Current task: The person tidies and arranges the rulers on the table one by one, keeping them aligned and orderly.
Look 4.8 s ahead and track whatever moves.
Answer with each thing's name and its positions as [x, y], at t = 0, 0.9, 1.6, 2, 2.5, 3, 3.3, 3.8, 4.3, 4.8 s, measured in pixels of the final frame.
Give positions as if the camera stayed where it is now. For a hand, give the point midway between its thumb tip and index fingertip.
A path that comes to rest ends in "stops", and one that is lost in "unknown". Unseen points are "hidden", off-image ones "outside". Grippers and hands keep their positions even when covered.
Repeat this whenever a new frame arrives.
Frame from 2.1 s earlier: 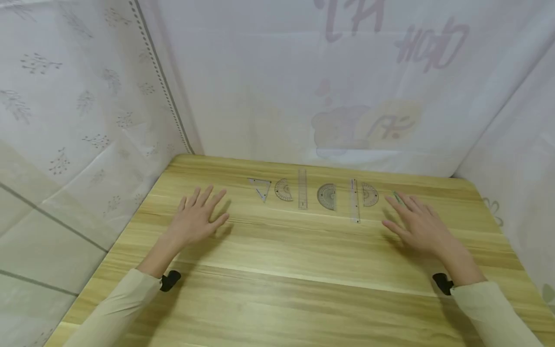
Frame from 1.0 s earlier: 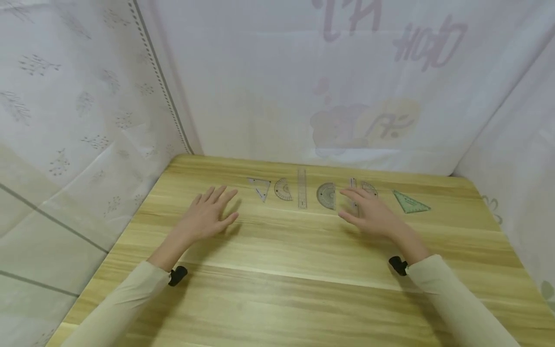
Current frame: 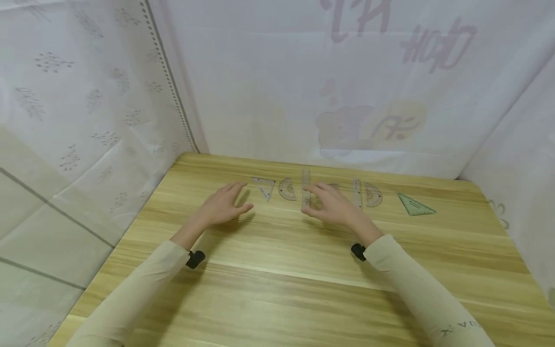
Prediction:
left hand: [242, 194] [245, 188] [246, 187] [246, 185] [249, 185] stops
right hand: [296, 199] [285, 197] [275, 194] [275, 194] [271, 192] [266, 192] stops

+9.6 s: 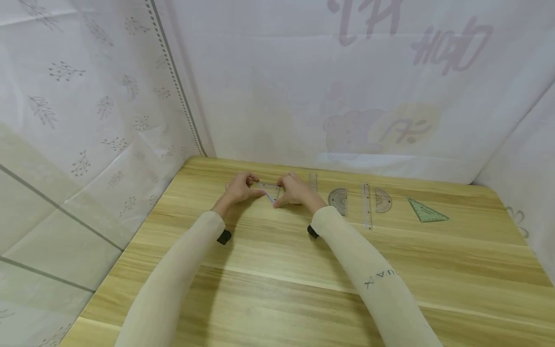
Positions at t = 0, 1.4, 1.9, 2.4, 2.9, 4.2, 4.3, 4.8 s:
clear triangle ruler: [272, 193] [270, 193] [270, 192] [272, 189] [276, 191] [285, 207] stops
left hand: [254, 187] [253, 190] [251, 193] [251, 193] [254, 196] [262, 211] [262, 212] [261, 217]
right hand: [268, 196] [265, 195] [265, 194] [268, 192] [274, 194] [290, 211] [290, 213] [290, 217]

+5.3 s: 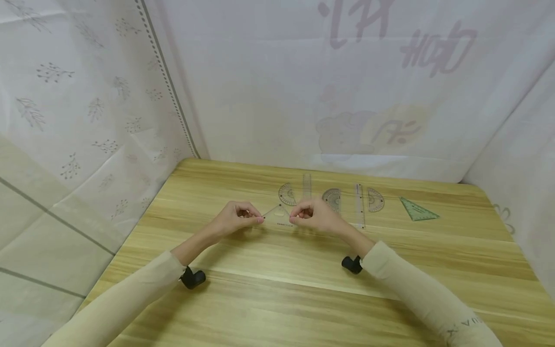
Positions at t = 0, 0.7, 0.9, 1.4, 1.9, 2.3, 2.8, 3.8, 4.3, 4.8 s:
clear triangle ruler: [278, 216] [277, 222] [276, 222] [273, 224] [265, 230] [260, 231] [255, 233] [253, 237] stops
left hand: [254, 222] [252, 228] [251, 228] [247, 231] [241, 236] [236, 237] [231, 239] [228, 243] stops
right hand: [284, 223] [283, 228] [282, 229] [278, 230] [271, 236] [265, 236] [259, 238] [257, 243] stops

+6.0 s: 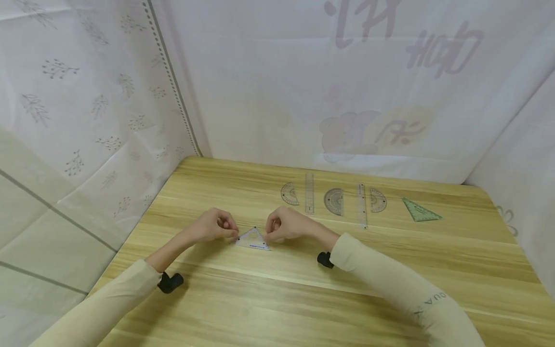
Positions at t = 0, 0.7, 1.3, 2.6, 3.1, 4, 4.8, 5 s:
left hand: [228, 236] [238, 232] [250, 229] [274, 211] [277, 206] [274, 199] stops
right hand: [259, 239] [269, 233] [290, 227] [307, 218] [305, 208] [299, 197] [293, 195] [292, 194]

